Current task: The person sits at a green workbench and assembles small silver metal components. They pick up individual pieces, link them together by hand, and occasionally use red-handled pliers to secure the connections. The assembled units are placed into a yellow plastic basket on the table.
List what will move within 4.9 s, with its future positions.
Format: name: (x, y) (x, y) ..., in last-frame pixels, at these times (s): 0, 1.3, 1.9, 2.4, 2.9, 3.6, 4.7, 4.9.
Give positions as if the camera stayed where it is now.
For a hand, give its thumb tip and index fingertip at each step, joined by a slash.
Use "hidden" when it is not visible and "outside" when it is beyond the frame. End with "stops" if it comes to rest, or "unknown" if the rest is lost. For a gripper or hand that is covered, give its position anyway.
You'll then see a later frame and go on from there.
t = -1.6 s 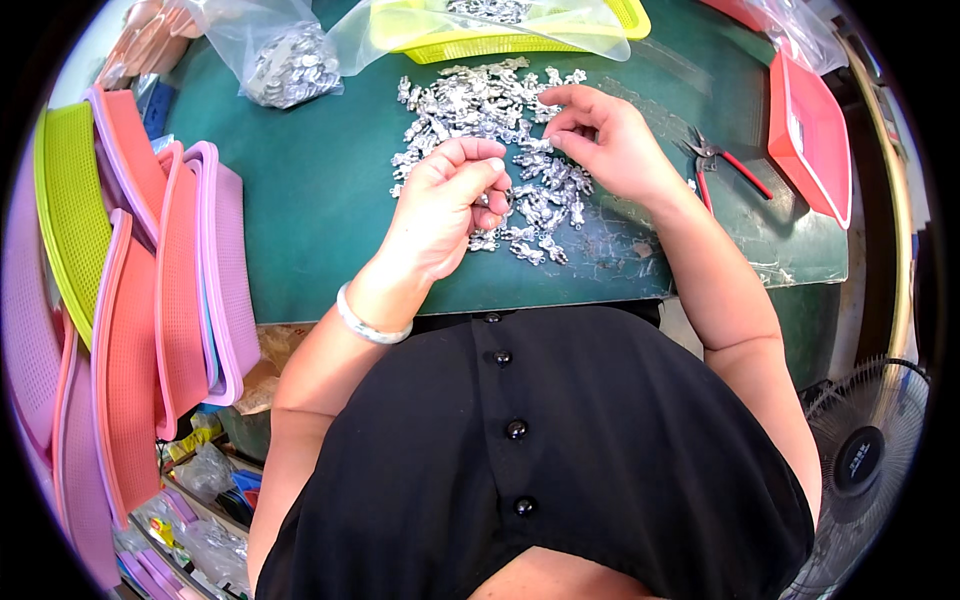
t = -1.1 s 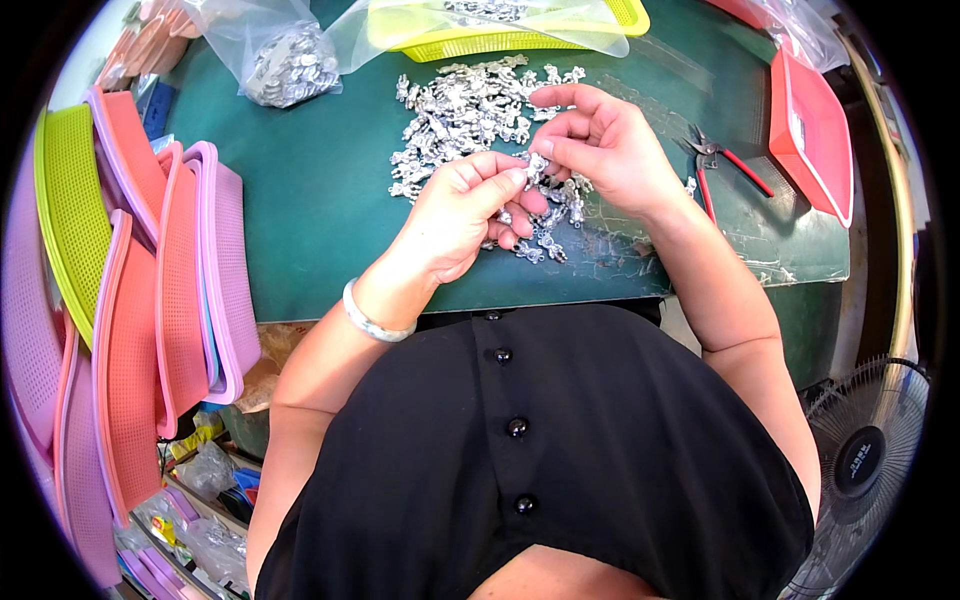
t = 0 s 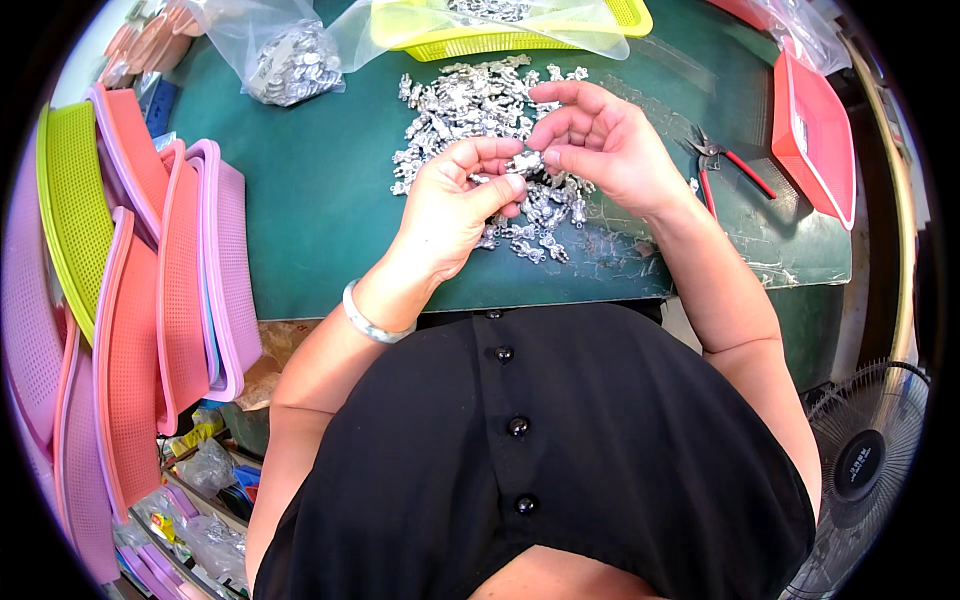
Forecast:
left hand: (520, 178)/(519, 147) (495, 162)/(506, 158) (507, 166)/(523, 182) (505, 169)/(521, 184) (501, 169)/(510, 156) (484, 157)/(488, 156) (498, 162)/(505, 169) (498, 160)/(505, 167)
right hand: (550, 154)/(531, 102) (542, 156)/(526, 113) (549, 146)/(529, 105) (550, 144)/(531, 107) (549, 155)/(529, 106) (553, 160)/(529, 128) (549, 146)/(529, 113) (548, 154)/(528, 114)

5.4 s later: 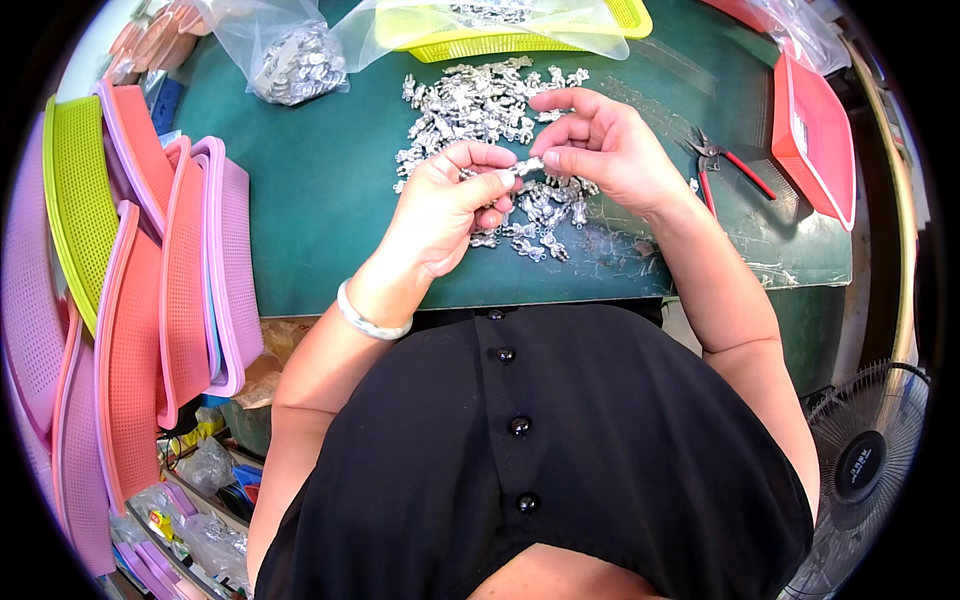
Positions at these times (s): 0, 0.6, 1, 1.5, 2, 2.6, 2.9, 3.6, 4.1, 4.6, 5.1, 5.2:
handful of silver metal pieces: (486, 207) (471, 193) (471, 187) (477, 195) (485, 212) (491, 205) (482, 204) (482, 201) (482, 201) (477, 187) (494, 201) (490, 197)
small silver metal piece: (526, 167) (503, 148) (500, 157) hidden hidden hidden hidden hidden hidden hidden hidden hidden
small silver metal piece: hidden hidden hidden hidden (544, 162) (530, 171) (524, 163) (521, 165) (519, 165) hidden hidden hidden
small silver metal piece: hidden hidden hidden hidden hidden hidden hidden hidden hidden (564, 152) (531, 161) (525, 155)
left hand: (508, 173)/(508, 163) (477, 151)/(489, 152) (467, 144)/(483, 149) (488, 159)/(498, 153) (513, 173)/(512, 171) (513, 161)/(511, 168) (500, 155)/(501, 162) (502, 164)/(501, 159) (503, 170)/(506, 150) (477, 151)/(490, 149) (512, 153)/(515, 160) (503, 150)/(507, 157)
right hand: (548, 155)/(533, 109) (557, 141)/(540, 102) (576, 162)/(540, 140) (573, 165)/(538, 142) (558, 160)/(524, 130) (547, 162)/(520, 114) (547, 161)/(520, 112) (549, 165)/(522, 112) (555, 155)/(530, 99) (578, 153)/(550, 107) (553, 155)/(528, 93) (559, 147)/(535, 94)

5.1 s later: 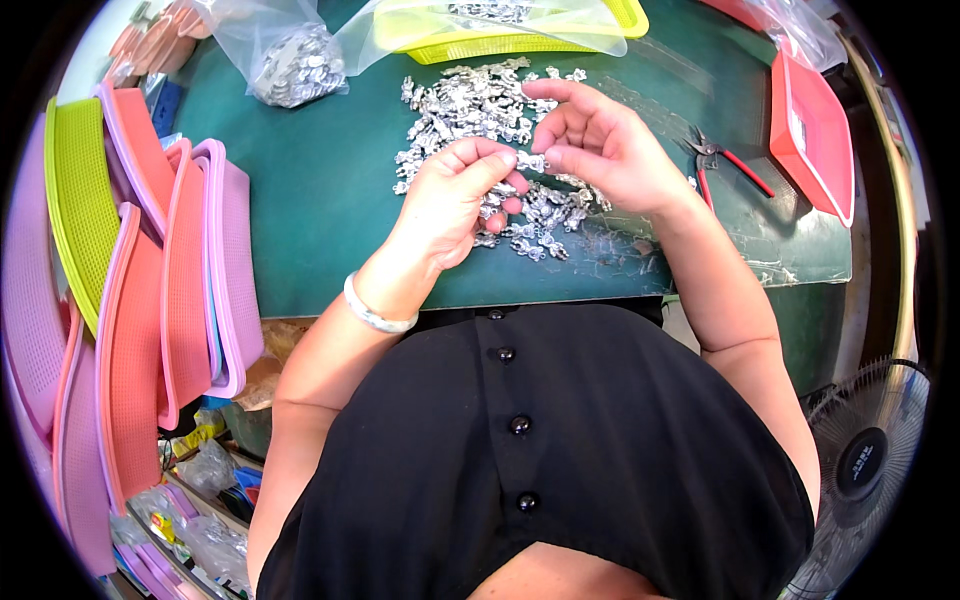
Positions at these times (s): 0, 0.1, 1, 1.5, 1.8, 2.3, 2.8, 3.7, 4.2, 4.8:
clear plastic bag with a few metal pieces: (487, 21) (487, 21) (487, 21) (487, 21) (487, 21) (487, 21) outside outside outside (458, 13)
handful of silver metal pieces: (494, 201) (489, 197) (492, 199) (493, 199) (478, 177) (415, 107) outside hidden hidden hidden
small silver metal piece: (530, 160) (524, 156) (524, 160) (520, 158) (520, 161) (462, 63) hidden hidden hidden hidden
left hand: (511, 153)/(513, 160) (502, 151)/(505, 157) (504, 167)/(511, 149) (512, 169)/(512, 139) (516, 172)/(517, 145) (442, 56)/(465, 42) outside outside outside (442, 115)/(447, 93)
right hand: (551, 155)/(526, 94) (557, 147)/(533, 94) (550, 162)/(530, 99) (544, 163)/(525, 95) (542, 165)/(522, 99) (553, 152)/(531, 111) (552, 146)/(535, 114) (581, 102)/(564, 82) (598, 84)/(584, 66) (697, 193)/(688, 147)

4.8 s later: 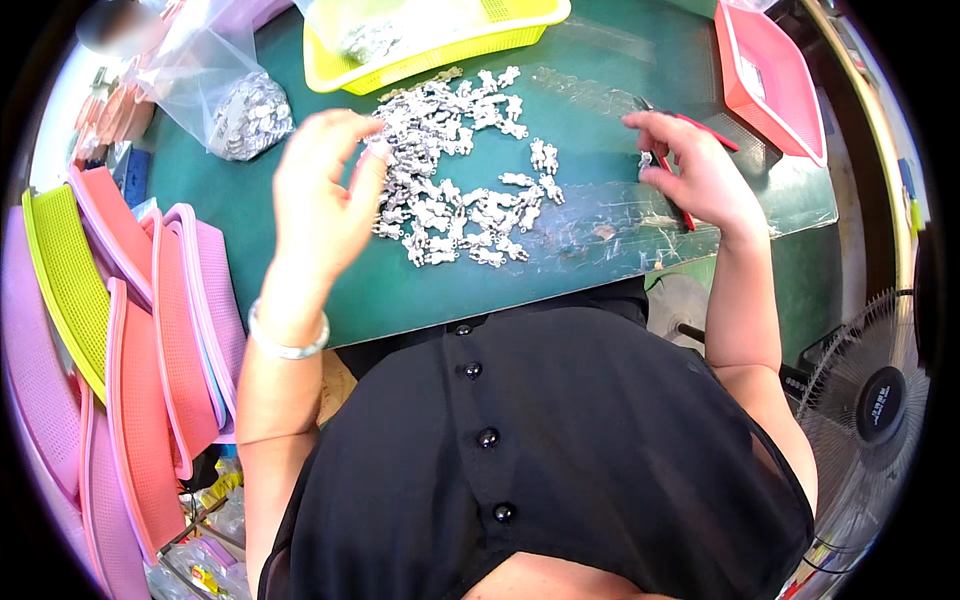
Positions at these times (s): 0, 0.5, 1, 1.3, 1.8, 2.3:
small silver metal piece: (646, 160) (638, 154) (629, 147) stops
left hand: (376, 146)/(376, 124) (416, 219)/(419, 207) (467, 217)/(478, 209) (457, 200)/(476, 194) (450, 206)/(470, 191) (452, 216)/(465, 197)
right hand: (654, 166)/(635, 121) (599, 174)/(587, 131) (552, 192)/(536, 158) (511, 206)/(493, 164) (502, 206)/(489, 156) (504, 211)/(486, 157)

